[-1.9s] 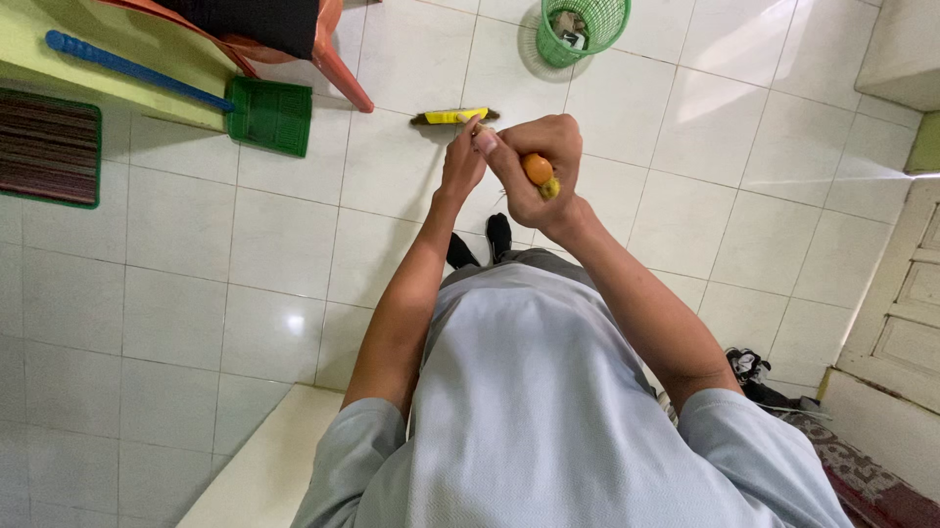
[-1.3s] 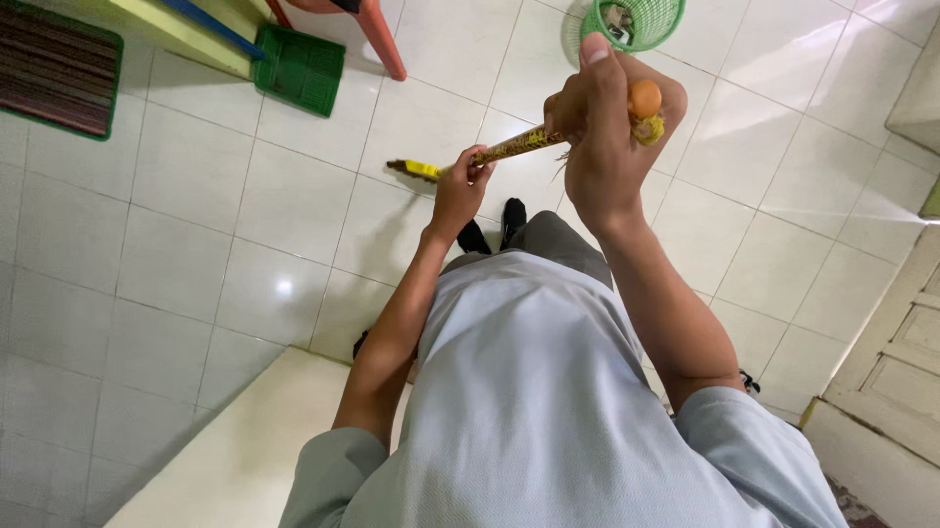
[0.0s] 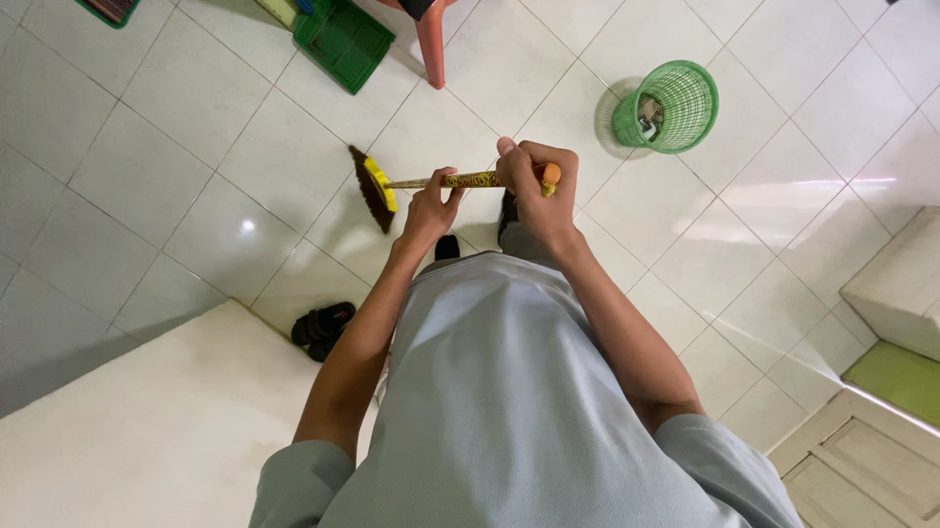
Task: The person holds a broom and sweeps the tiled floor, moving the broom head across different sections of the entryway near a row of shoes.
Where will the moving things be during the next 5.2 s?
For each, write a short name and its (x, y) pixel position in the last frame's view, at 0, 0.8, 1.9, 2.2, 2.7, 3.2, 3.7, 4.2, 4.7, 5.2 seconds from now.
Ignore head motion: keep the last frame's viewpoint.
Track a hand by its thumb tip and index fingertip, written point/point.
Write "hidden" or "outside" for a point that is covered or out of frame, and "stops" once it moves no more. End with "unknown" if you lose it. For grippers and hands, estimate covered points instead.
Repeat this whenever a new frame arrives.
yellow broom with patterned handle: (444, 180) (537, 113) (576, 58) (529, 88) (423, 165) (309, 249) (220, 312) (146, 345) (33, 338) outside
left hand: (464, 187)/(452, 171) (542, 127)/(525, 121) (581, 80)/(563, 59) (541, 101)/(513, 94) (450, 168)/(424, 160) (364, 225)/(343, 212) (295, 275)/(279, 260) (233, 301)/(219, 286) (140, 293)/(131, 287) (59, 286)/(63, 283)
right hand: (507, 139)/(526, 188) (611, 56)/(634, 101) outside/(665, 48) outside/(646, 33) (458, 63)/(523, 97) (261, 188)/(343, 217) (85, 316)/(180, 330) outside/(77, 354) outside outside

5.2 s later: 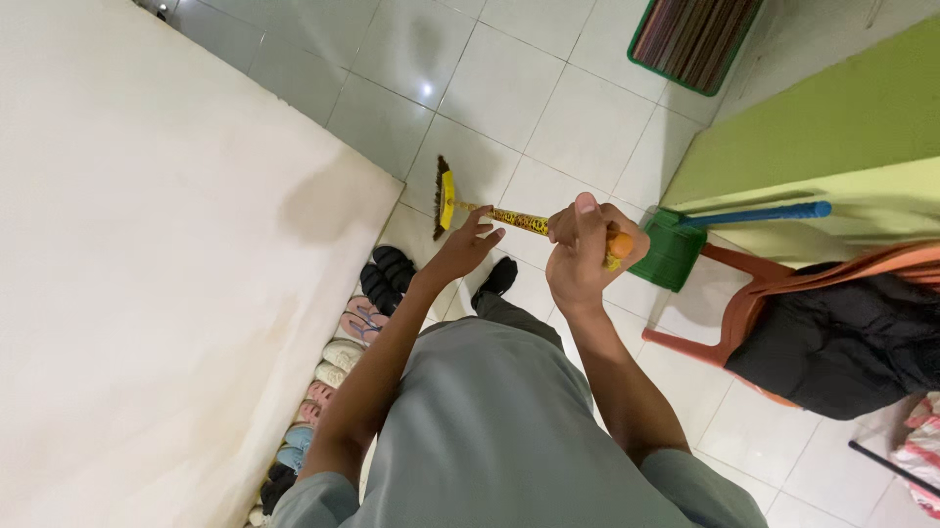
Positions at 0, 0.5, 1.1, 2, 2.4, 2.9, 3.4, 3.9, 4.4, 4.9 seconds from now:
yellow broom with patterned handle: (492, 214) (468, 188) (462, 205) (528, 203) (552, 202) (537, 129) (504, 60) (512, 93) (529, 129) (544, 163)
left hand: (500, 234)/(488, 209) (482, 206)/(469, 185) (474, 220)/(460, 201) (533, 223)/(525, 196) (552, 223)/(555, 205) (536, 170)/(540, 153) (510, 124)/(524, 98) (519, 145)/(532, 121) (522, 174)/(532, 170) (539, 207)/(550, 206)
right hand: (586, 201)/(584, 249) (544, 151)/(549, 199) (508, 186)/(516, 220) (553, 189)/(561, 230) (573, 183)/(589, 230) (594, 95)/(632, 122) (504, 30)/(522, 50) (564, 97)/(534, 124) (566, 111)/(535, 140) (561, 142)/(529, 167)

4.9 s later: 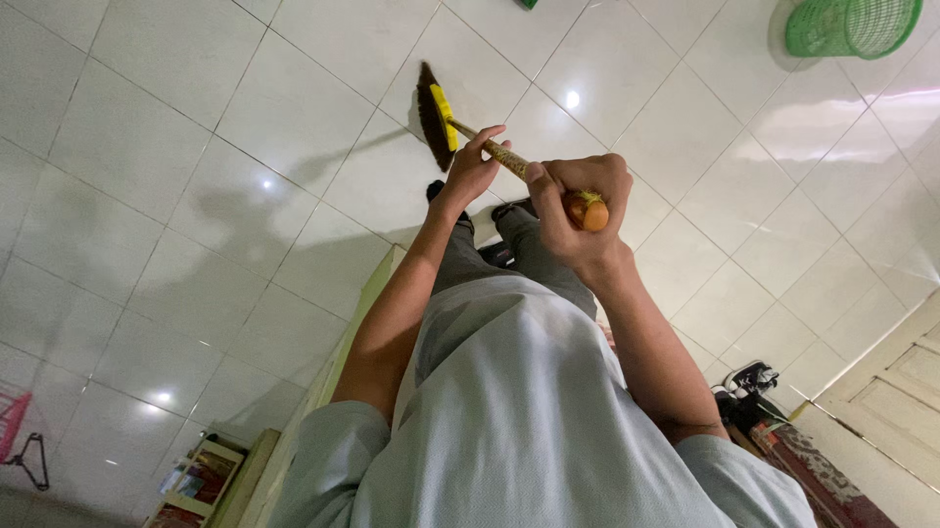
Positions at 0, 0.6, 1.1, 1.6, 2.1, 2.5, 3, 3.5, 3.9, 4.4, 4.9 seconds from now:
yellow broom with patterned handle: (491, 147) (538, 148) (538, 158) (580, 174) (643, 184) (685, 183) (701, 175) (739, 155) (709, 140) (651, 128) (693, 123)
left hand: (510, 143)/(506, 125) (544, 160)/(545, 133) (535, 162)/(511, 135) (565, 174)/(526, 149) (611, 176)/(571, 155) (641, 174)/(613, 150) (650, 171)/(642, 174) (666, 154)/(677, 129) (654, 151)/(650, 131) (604, 149)/(595, 123) (637, 142)/(635, 125)
right hand: (541, 165)/(565, 214) (691, 168)/(697, 187) (735, 153)/(723, 206) (725, 158)/(721, 206) (784, 177)/(797, 213) (827, 196)/(843, 226) (848, 227)/(867, 247) (895, 198)/(907, 239) outside/(902, 190) (879, 107)/(821, 153) (907, 95)/(859, 145)

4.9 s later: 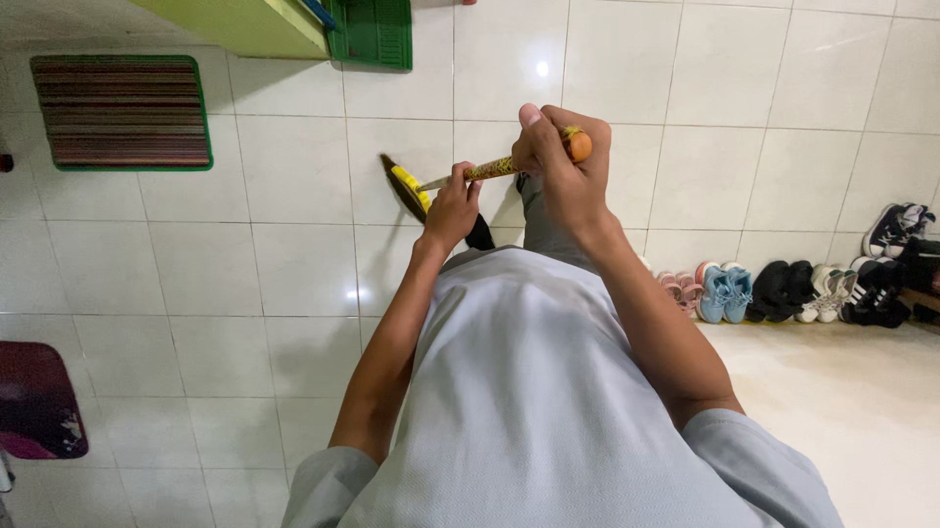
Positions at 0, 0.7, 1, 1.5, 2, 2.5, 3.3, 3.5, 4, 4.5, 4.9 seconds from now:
yellow broom with patterned handle: (467, 175) (514, 63) (554, 2) outside outside outside outside outside (563, 7) (521, 184) (518, 251)
left hand: (481, 181)/(471, 167) (513, 97)/(506, 84) (545, 51)/(538, 33) outside outside (522, 12)/(491, 7) outside outside (580, 57)/(534, 40) (527, 171)/(498, 171) (522, 223)/(495, 229)
right hand: (532, 108)/(543, 159) outside/(607, 6) outside outside outside outside outside outside outside (608, 18)/(653, 60) (567, 155)/(609, 166)

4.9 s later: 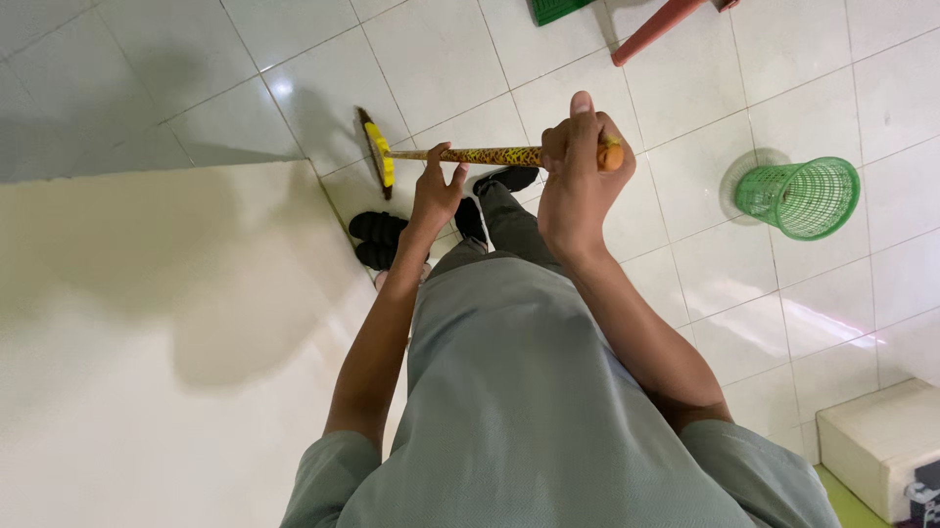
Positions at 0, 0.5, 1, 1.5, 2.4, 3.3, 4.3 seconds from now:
yellow broom with patterned handle: (445, 154) (428, 174) (446, 178) (538, 166) (539, 206) (522, 223) (628, 147)
left hand: (465, 165)/(446, 145) (461, 179)/(424, 158) (470, 176)/(435, 158) (544, 167)/(510, 142) (533, 191)/(512, 172) (520, 200)/(493, 188) (605, 141)/(615, 133)
right hand: (584, 99)/(583, 158) (478, 170)/(499, 208) (496, 177)/(516, 226) (608, 171)/(620, 221) (638, 215)/(668, 249) (578, 223)/(616, 256) (693, 171)/(699, 207)

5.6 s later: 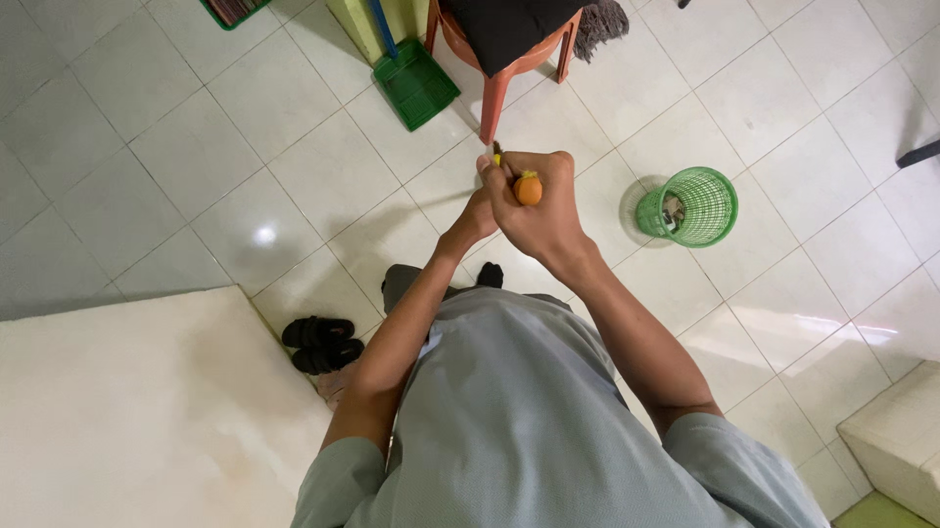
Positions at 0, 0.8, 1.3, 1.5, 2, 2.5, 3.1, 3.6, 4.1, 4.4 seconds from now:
yellow broom with patterned handle: (504, 175) (509, 151) (515, 157) (522, 156) (549, 129) (571, 126) (601, 127) (574, 150) (594, 175) (632, 183)
left hand: (524, 193)/(525, 177) (514, 169)/(507, 152) (514, 181)/(507, 162) (518, 182)/(509, 160) (542, 167)/(543, 143) (559, 173)/(564, 146) (583, 177)/(601, 153) (562, 187)/(571, 177) (573, 208)/(581, 197) (602, 210)/(608, 199)
right hand: (485, 162)/(516, 200) (590, 101)/(610, 154) (578, 112)/(588, 159) (584, 107)/(593, 155) (590, 80)/(597, 123) (606, 76)/(608, 109) (618, 87)/(621, 132) (713, 92)/(706, 123) (736, 106)/(711, 152) (797, 102)/(751, 154)

